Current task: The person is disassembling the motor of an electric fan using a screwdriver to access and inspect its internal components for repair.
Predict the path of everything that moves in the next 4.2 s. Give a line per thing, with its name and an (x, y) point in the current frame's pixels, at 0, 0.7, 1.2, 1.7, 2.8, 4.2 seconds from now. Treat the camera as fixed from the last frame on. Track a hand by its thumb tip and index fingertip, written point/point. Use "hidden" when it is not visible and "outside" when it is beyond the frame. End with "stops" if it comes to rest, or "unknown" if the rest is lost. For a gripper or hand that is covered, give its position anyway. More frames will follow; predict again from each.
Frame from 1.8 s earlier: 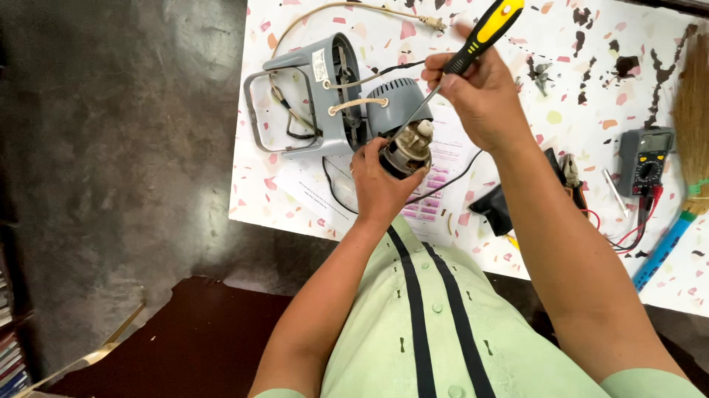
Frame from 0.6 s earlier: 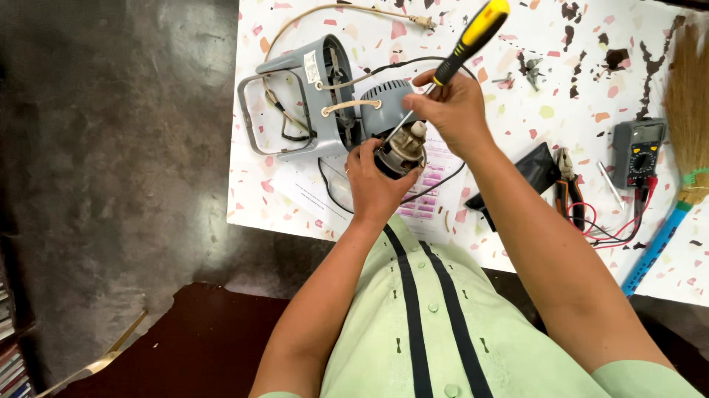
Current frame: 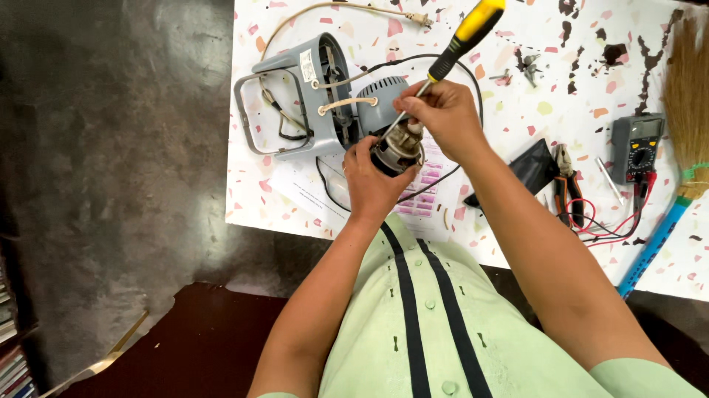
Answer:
yellow and black screwdriver: (444, 64) (439, 63) (443, 74) (443, 72) (422, 64) (430, 65)
right hand: (397, 102)/(401, 95) (396, 102)/(402, 94) (392, 106)/(404, 103) (395, 110)/(391, 96) (387, 107)/(388, 97) (425, 66)/outside

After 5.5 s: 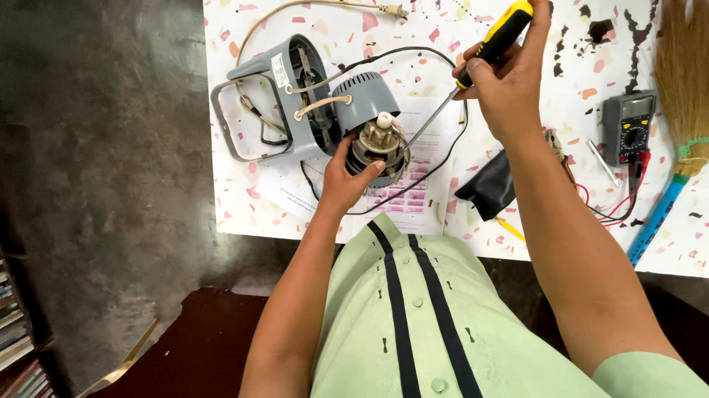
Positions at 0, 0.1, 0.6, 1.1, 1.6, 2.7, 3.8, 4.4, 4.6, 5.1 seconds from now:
yellow and black screwdriver: (474, 66) (470, 68) (448, 66) (443, 64) (586, 39) (522, 83) (394, 153) (385, 160) (386, 155) (386, 163)
fan motor with gray front housing: (378, 151) (377, 152) (378, 152) (379, 150) (377, 152) (367, 163) (365, 169) stops
left hand: (381, 162)/(357, 133) (381, 162)/(358, 133) (382, 162)/(358, 134) (382, 160)/(352, 135) (370, 157)/(360, 140) (345, 170)/(355, 144) (378, 193)/(352, 153) stops
right hand: (479, 64)/outside (474, 64)/outside (446, 62)/outside (440, 65)/(469, 0) outside (508, 85)/(513, 88) (387, 160)/(378, 150) (387, 170)/(378, 157) (386, 168)/(379, 154) (377, 177)/(366, 160)

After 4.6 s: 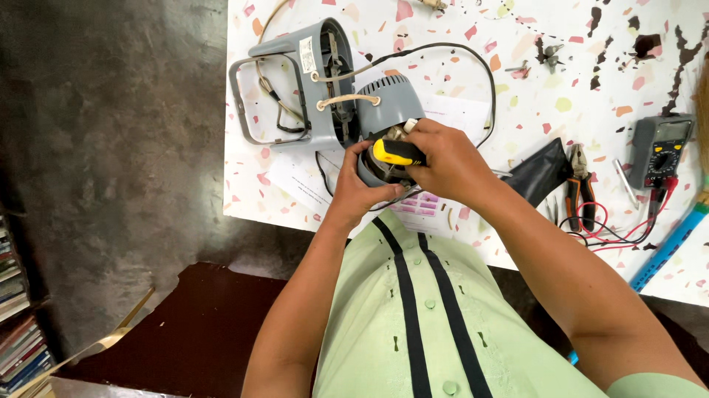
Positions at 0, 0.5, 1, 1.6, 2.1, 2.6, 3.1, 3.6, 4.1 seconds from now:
yellow and black screwdriver: (413, 156) (414, 165) (515, 71) (465, 61) (457, 63) stops
left hand: (405, 193)/(373, 146) (401, 193)/(373, 146) (392, 186)/(376, 145) (390, 187)/(376, 146) (391, 188)/(378, 145) (392, 189)/(377, 146) stops
right hand: (411, 169)/(406, 154) (403, 178)/(393, 160) (503, 87)/(508, 58) (436, 88)/(448, 59) (429, 93)/(441, 63) (419, 103)/(423, 74) (405, 117)/(406, 99) (409, 118)/(410, 105) (400, 121)/(400, 108)

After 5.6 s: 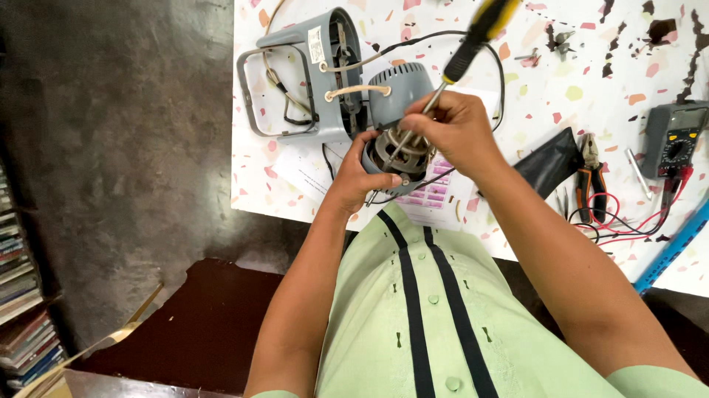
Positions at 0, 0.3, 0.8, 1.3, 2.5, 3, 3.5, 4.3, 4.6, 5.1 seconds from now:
yellow and black screwdriver: (458, 65) (442, 55) (499, 19) (547, 29) (384, 152) (400, 122) (413, 144) (380, 146) (374, 157) (455, 65)
fan motor with gray front housing: (398, 157) (398, 159) (401, 154) (388, 163) (377, 174) (377, 173) (373, 178) (370, 182) (373, 176) (375, 168)
gray vented motor cover: (399, 92) (399, 92) (399, 92) (419, 87) (417, 98) stops
left hand: (399, 183)/(382, 138) (400, 186)/(383, 139) (392, 171)/(380, 135) (356, 156)/(387, 149) (357, 136)/(406, 142) (372, 138)/(416, 147) (361, 130)/(405, 137) (338, 151)/(373, 154) (352, 136)/(391, 140) (357, 134)/(399, 137)
right hand: (398, 125)/(405, 113) (403, 123)/(402, 111) (466, 94)/(463, 71) (532, 57)/(537, 50) (412, 166)/(401, 161) (416, 163)/(413, 156) (423, 164)/(416, 163) (401, 161)/(397, 158) (400, 168)/(396, 165) (447, 122)/(441, 103)

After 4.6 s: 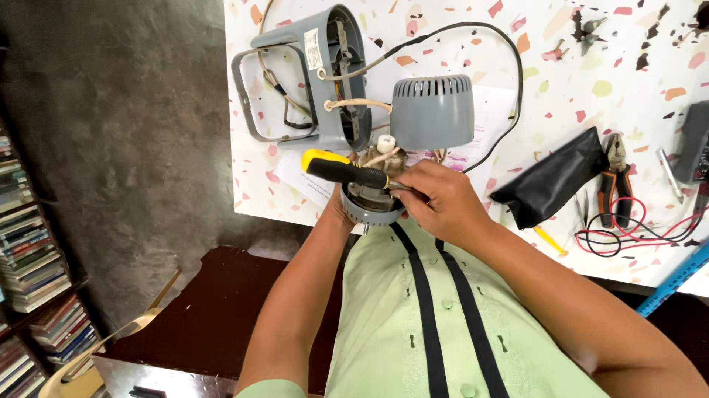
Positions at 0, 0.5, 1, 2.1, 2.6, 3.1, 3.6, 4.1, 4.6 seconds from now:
yellow and black screwdriver: (372, 178) (457, 86) (455, 72) (405, 82) (417, 78) (415, 90) (411, 70) (412, 78) (414, 79)
fan motor with gray front housing: (374, 188) (375, 183) (376, 185) (397, 184) (425, 167) (428, 170) (435, 171) stops
left hand: (350, 147)/(393, 149) (355, 150)/(400, 150) (353, 151)/(398, 147) (368, 180)/(399, 165) (391, 142)/(425, 133) (401, 150)/(423, 141) (406, 153)/(436, 144) (403, 152)/(428, 143) (406, 148)/(426, 139)
right hand: (400, 189)/(395, 186) (449, 148)/(442, 127) (425, 126)/(425, 110) (415, 139)/(408, 120) (435, 122)/(427, 116) (430, 131)/(420, 130) (416, 123)/(431, 109) (411, 133)/(429, 134) (420, 138)/(416, 124)

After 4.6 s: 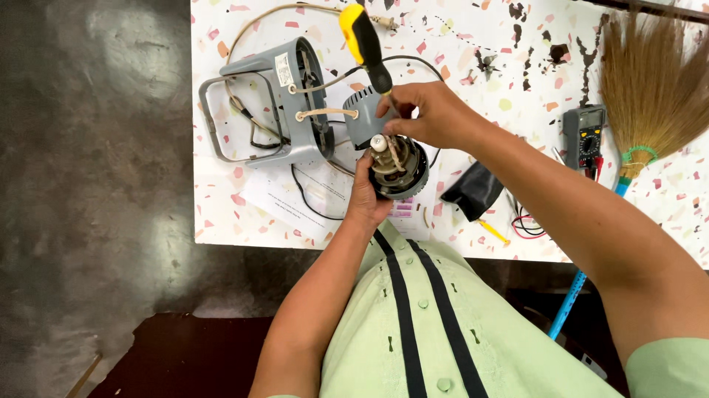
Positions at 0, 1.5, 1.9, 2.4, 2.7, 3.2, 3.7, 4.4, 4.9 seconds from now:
yellow and black screwdriver: (379, 77) (382, 77) (391, 76) (385, 82) (392, 82) (383, 82) (391, 85) (380, 91) (403, 81)
right hand: (388, 127)/(384, 115) (391, 117)/(388, 111) (393, 116)/(388, 114) (387, 124)/(403, 109) (395, 119)/(390, 120) (396, 117)/(389, 113) (397, 122)/(391, 118) (389, 125)/(392, 121) (395, 96)/(389, 66)

